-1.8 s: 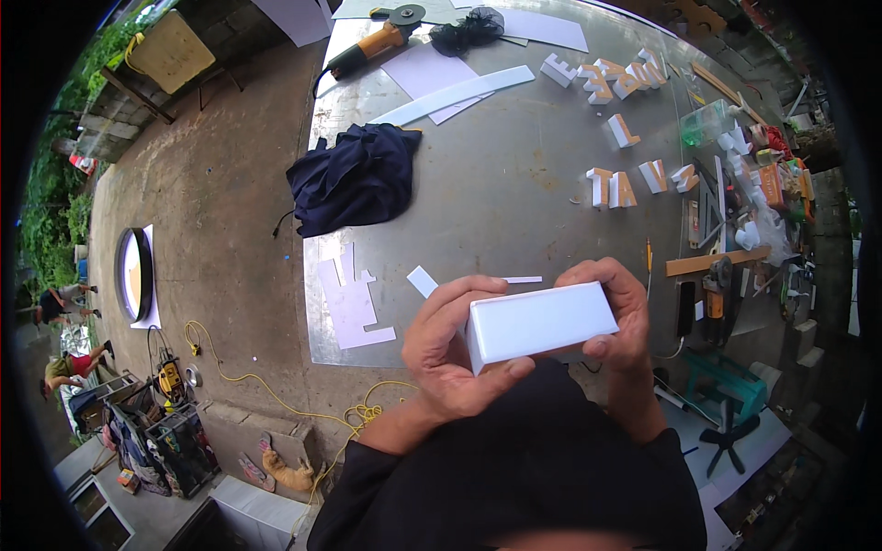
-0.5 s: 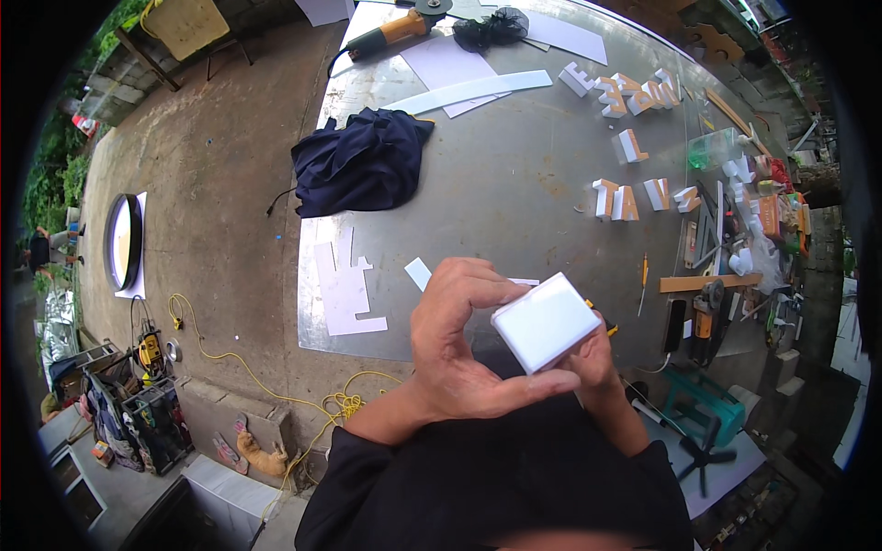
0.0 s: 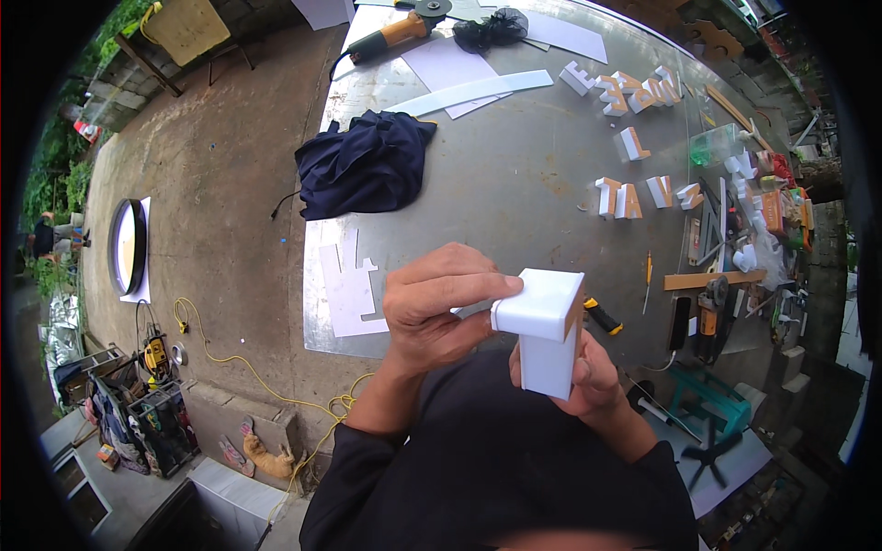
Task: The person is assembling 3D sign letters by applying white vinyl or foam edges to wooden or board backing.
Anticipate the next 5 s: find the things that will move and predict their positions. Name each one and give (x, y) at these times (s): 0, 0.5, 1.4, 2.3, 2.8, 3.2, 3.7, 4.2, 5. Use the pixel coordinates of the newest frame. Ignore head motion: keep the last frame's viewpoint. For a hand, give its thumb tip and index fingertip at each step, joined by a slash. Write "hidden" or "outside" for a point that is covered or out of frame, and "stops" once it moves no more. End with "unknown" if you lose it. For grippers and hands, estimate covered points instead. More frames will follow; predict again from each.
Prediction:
white L-shaped letter shell with brown paper face: (544, 324) (538, 295) (503, 309) (529, 347) (521, 360) (516, 369) (462, 353) (458, 342) (503, 355)
flat white L-shaped foam backing: (495, 317) hidden hidden (527, 312) (516, 334) (508, 350) (498, 368) (490, 363) (541, 390)
left hand: (517, 315)/(516, 281) (498, 332)/(484, 261) (492, 371)/(476, 257) (488, 388)/(484, 311) (457, 363)/(493, 312) (427, 327)/(513, 314) (478, 303)/(511, 319) (485, 289)/(496, 322) (481, 260)/(525, 300)
right hand: (587, 373)/(521, 338) (563, 350)/(524, 310) (523, 359)/(542, 301) (560, 385)/(559, 319) (530, 367)/(545, 313) (522, 359)/(566, 305) (505, 348)/(567, 285) (506, 359)/(562, 278) (548, 368)/(538, 312)

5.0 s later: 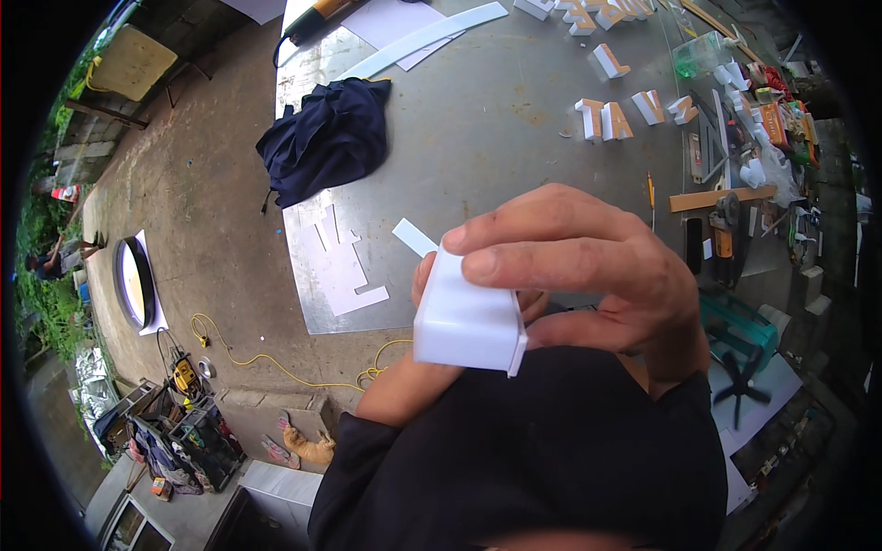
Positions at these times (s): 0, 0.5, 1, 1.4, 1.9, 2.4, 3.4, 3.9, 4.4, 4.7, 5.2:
white L-shaped letter shell with brown paper face: (466, 317) (499, 338) (442, 320) (442, 314) (441, 309) (447, 314) (451, 307) (463, 289) (455, 292) (502, 316) (507, 339)
flat white L-shaped foam backing: (518, 351) (540, 375) (489, 379) (487, 358) (486, 332) (492, 352) (493, 355) (494, 344) (495, 334) (540, 346) (541, 366)
left hand: (433, 210)/(491, 246) (450, 215)/(508, 248) (396, 236)/(463, 261) (432, 240)/(487, 260) (417, 248)/(474, 263) (411, 248)/(472, 266) (420, 251)/(484, 280) (420, 239)/(472, 264) (409, 240)/(466, 264) (418, 254)/(520, 265) (415, 243)/(524, 231)
right hand: (518, 326)/(477, 263) (526, 321)/(446, 328) (474, 360)/(462, 303) (477, 352)/(461, 298) (492, 339)/(492, 252) (493, 346)/(493, 303) (497, 356)/(513, 313) (517, 338)/(520, 289) (504, 327)/(514, 287) (526, 339)/(476, 264) (542, 354)/(469, 316)

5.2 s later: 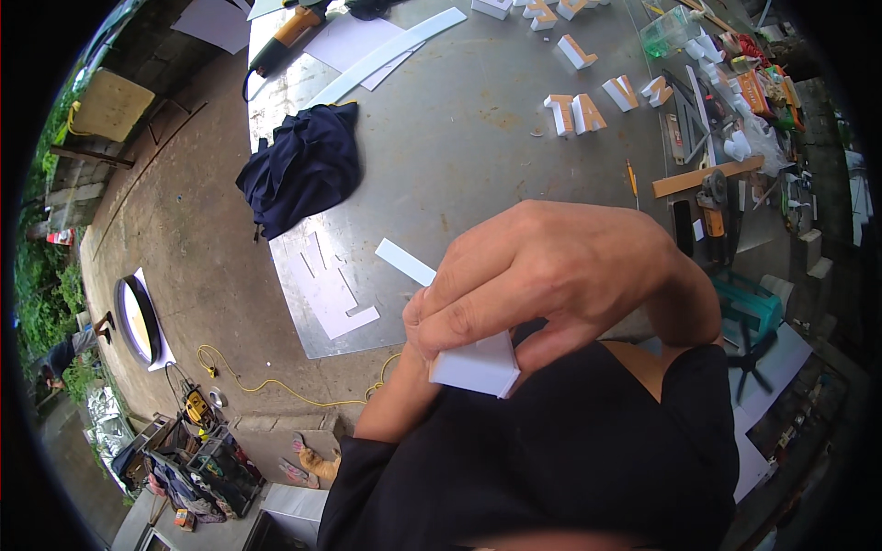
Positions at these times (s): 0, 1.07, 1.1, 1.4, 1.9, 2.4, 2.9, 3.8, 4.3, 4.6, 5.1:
white L-shaped letter shell with brown paper face: (475, 361) (474, 332) (470, 332) (457, 343) (447, 333) (459, 332) (457, 354) (439, 333) (461, 366) (493, 349) (501, 286)
flat white L-shaped foam backing: (511, 384) (514, 375) (509, 376) (495, 388) (480, 385) (487, 396) (489, 435) hidden hidden hidden (485, 400)
left hand: (381, 274)/(491, 246) (480, 280)/(436, 238) (479, 281)/(434, 240) (474, 281)/(428, 243) (468, 273)/(429, 231) (458, 271)/(444, 231) (455, 274)/(447, 237) (456, 273)/(446, 260) (461, 332)/(401, 340) (452, 362)/(424, 358) (472, 310)/(428, 287)
right hand: (507, 375)/(422, 350) (483, 376)/(427, 302) (480, 377)/(423, 303) (444, 367)/(404, 311) (439, 350)/(400, 284) (453, 376)/(406, 289) (445, 398)/(432, 339) (460, 432)/(461, 403) (565, 423)/(561, 439) (629, 354)/(620, 321) (590, 305)/(553, 199)

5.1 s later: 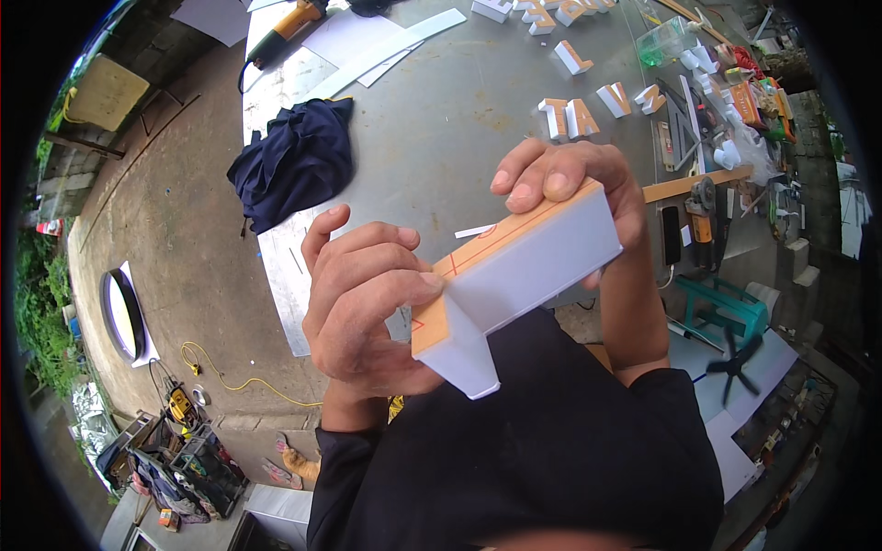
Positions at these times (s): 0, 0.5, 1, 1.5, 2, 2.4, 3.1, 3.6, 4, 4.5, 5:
white L-shaped letter shell with brown paper face: (503, 275) (482, 272) (492, 300) (486, 283) (503, 299) (472, 279) (411, 249) stops
flat white L-shaped foam backing: (485, 391) (502, 350) (567, 357) (571, 324) (607, 330) (534, 277) (527, 257) (493, 317) (515, 317) (512, 310) (563, 280)
small gray sandpaper piece: (554, 259) (554, 259) (554, 259) (554, 259) (554, 259) (554, 259) hidden hidden (535, 263) (543, 264) (550, 260)
left hand: (470, 301)/(430, 275) (495, 364)/(420, 264) (525, 357)/(480, 309) (535, 333)/(524, 306) (576, 332)/(600, 330) (517, 295)/(494, 259) (481, 263)/(453, 229) (473, 284)/(477, 279) (501, 295)/(493, 285) (493, 294)/(488, 291) (552, 289)/(539, 274)
right hand: (586, 299)/(556, 192) (552, 282)/(483, 195) (557, 245)/(458, 206) (543, 368)/(544, 315) (591, 352)/(586, 323) (538, 278)/(523, 286) (538, 248)/(528, 256) (534, 268)/(533, 251) (539, 271)/(535, 247) (538, 275)/(541, 247) (564, 291)/(563, 282)

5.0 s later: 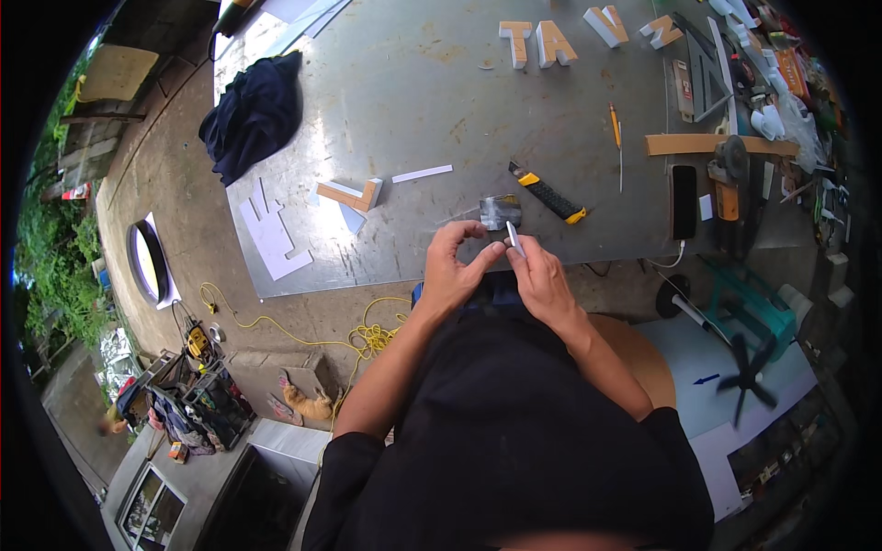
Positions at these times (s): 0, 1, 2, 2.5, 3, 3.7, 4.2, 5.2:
flat white L-shaped foam backing: (514, 238) (502, 222) (501, 224) (496, 220) (499, 228) (496, 222) (497, 226) (492, 213)
left hand: (497, 248)/(484, 228) (490, 234)/(483, 211) stops
right hand: (512, 251)/(515, 240) (502, 226)/(512, 231) (500, 227)/(510, 234) (496, 225)/(505, 232) (500, 231)/(507, 237) (496, 227)/(505, 234) (495, 227)/(504, 233) (493, 220)/(502, 228)

